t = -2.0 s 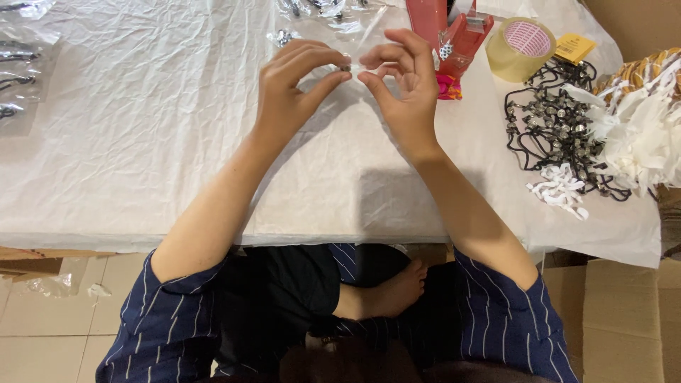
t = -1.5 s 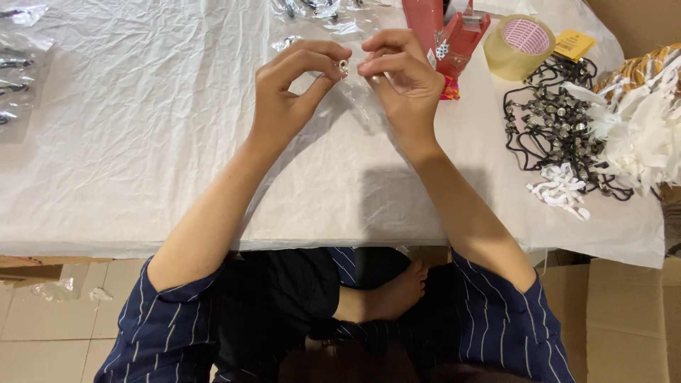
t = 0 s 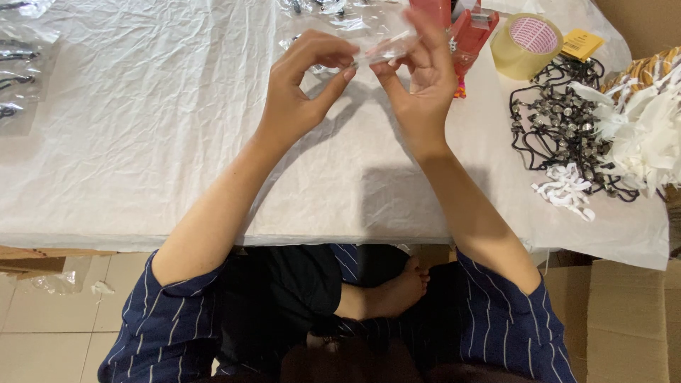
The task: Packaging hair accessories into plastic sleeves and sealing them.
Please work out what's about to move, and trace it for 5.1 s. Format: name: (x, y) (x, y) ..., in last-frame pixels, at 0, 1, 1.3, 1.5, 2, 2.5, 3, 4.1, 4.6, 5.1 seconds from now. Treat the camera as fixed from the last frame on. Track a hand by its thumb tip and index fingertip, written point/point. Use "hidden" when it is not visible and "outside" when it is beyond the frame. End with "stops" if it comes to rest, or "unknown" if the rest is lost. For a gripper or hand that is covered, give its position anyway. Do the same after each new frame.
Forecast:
black beaded hair tie in clear sleeve: (340, 62) (335, 64) (351, 61) (363, 51) (305, 98) (297, 89) (330, 99) (338, 74) (336, 82) (333, 83)
left hand: (353, 68)/(356, 52) (346, 60)/(345, 57) (351, 86)/(346, 53) (332, 58)/(334, 58) (283, 86)/(288, 86) (315, 98)/(314, 99) (313, 115)/(317, 109) (335, 116)/(330, 115) (331, 110)/(327, 116) (330, 112)/(324, 116)
right hand: (372, 59)/(410, 14) (369, 65)/(376, 55) (392, 49)/(405, 41) (432, 26)/(442, 24) (370, 85)/(381, 75) (349, 127)/(351, 121) (336, 163)/(336, 157) (345, 100)/(343, 101) (343, 99)/(349, 113) (340, 109)/(350, 118)

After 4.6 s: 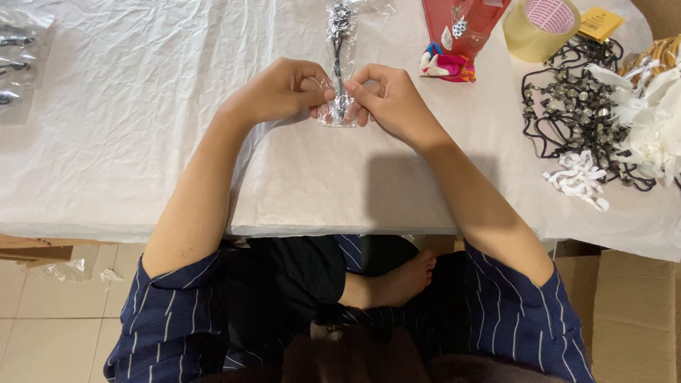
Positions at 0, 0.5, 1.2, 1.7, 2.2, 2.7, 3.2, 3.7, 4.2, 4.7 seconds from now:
left hand: (333, 95)/(329, 101) (333, 97)/(325, 101) (324, 90)/(300, 105) (327, 113)/(331, 117) (330, 129)/(345, 107) stops
right hand: (345, 82)/(352, 98) (343, 93)/(353, 103) (336, 100)/(350, 108) (338, 105)/(347, 94) (358, 83)/(361, 82) outside/(486, 17) outside outside/(483, 5) outside/(485, 4) outside/(481, 13)

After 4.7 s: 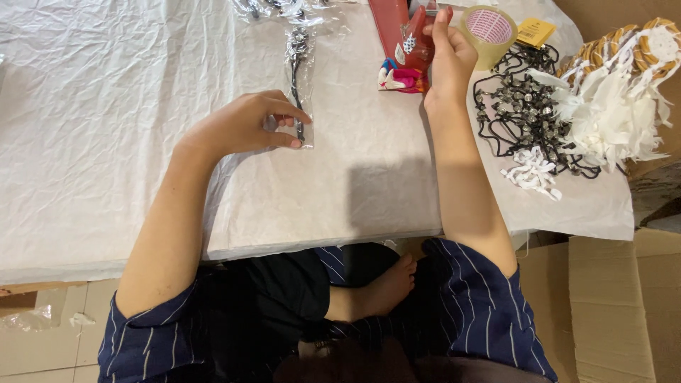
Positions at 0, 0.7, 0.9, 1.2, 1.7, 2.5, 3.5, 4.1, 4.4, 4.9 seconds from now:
left hand: (299, 146)/(310, 125) (299, 147)/(311, 127) (299, 147)/(310, 128) (301, 147)/(311, 128) (295, 148)/(309, 129) (295, 110)/(288, 98) (291, 109)/(288, 108) (290, 146)/(280, 101) stops
right hand: (441, 12)/(426, 33) (445, 16)/(430, 33) (447, 15)/(427, 34) (444, 22)/(427, 35) (440, 26)/(429, 35) (366, 63)/(318, 68) (293, 102)/(298, 97) (299, 111)/(300, 117) (294, 104)/(299, 112) (293, 111)/(301, 115)

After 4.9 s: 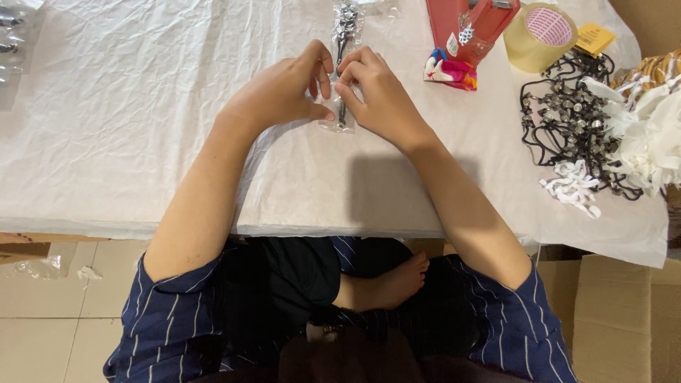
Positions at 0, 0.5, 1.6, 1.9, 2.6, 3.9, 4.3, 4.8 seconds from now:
black beaded hair tie in clear sleeve: (342, 67) (342, 66) (341, 65) (342, 63) (318, 1) (298, 57) (227, 50) outside
left hand: (330, 123)/(326, 76) (329, 118)/(337, 112) (353, 119)/(348, 92) (354, 129)/(351, 89) (246, 2)/outside (236, 5)/(223, 1) outside/(127, 2) outside
right hand: (338, 86)/(345, 92) (343, 69)/(338, 71) (357, 84)/(350, 85) (369, 75)/(355, 74) (345, 78)/(362, 42) (354, 102)/(347, 94) (307, 93)/(303, 86) (53, 70)/(39, 64)

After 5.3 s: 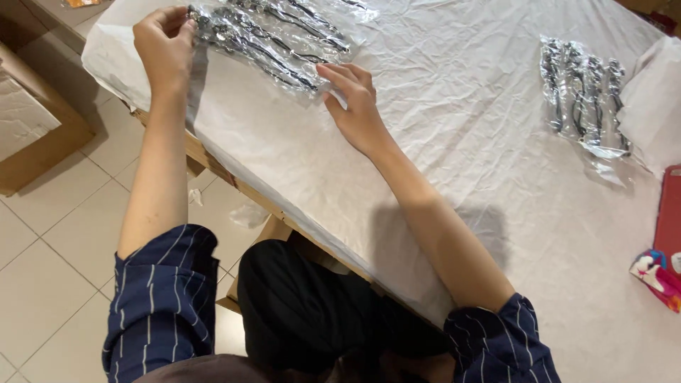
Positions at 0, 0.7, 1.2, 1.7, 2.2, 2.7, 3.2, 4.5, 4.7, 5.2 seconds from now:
black beaded hair tie in clear sleeve: (255, 45) (282, 51) stops
black beaded hair tie in clear sleeve: (551, 85) (551, 85) (552, 79) (534, 145) (511, 200) (503, 208) (514, 207) (509, 218) (509, 220) (519, 223)
left hand: (194, 21)/(189, 7) (223, 31)/(214, 6) (239, 27)/outside (400, 99)/(405, 94) (537, 147)/(538, 126) (505, 151)/(497, 127) (533, 142)/(536, 125) (537, 245)/(549, 233) (513, 261)/(528, 245) (514, 304)/(516, 288)
right hand: (325, 94)/(318, 67) (302, 106)/(307, 70) (515, 134)/(551, 98) (494, 202)/(495, 187) (518, 281)/(534, 240) (516, 303)/(544, 275) (511, 301)/(542, 290) (508, 284)/(533, 247) (510, 285)/(541, 257) (515, 285)/(518, 277)

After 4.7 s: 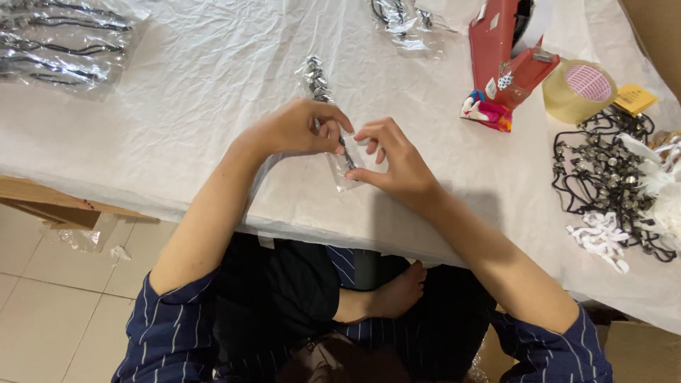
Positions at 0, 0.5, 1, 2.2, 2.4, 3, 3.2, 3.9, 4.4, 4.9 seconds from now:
black beaded hair tie in clear sleeve: (331, 122) (339, 121) (343, 128) (342, 125) (338, 127) (338, 125) (341, 125) (344, 125) stops
left hand: (340, 154)/(349, 135) (349, 187)/(351, 174) (348, 198)/(356, 173) stops
right hand: (348, 174)/(356, 138) (349, 172)/(349, 164) (569, 19)/(578, 27) (536, 36)/(537, 49) (540, 39)/(543, 51) (559, 50)/(543, 59) (547, 60)/(536, 67) (582, 61)/(530, 77) (587, 56)/(527, 82) (545, 56)/(534, 67)

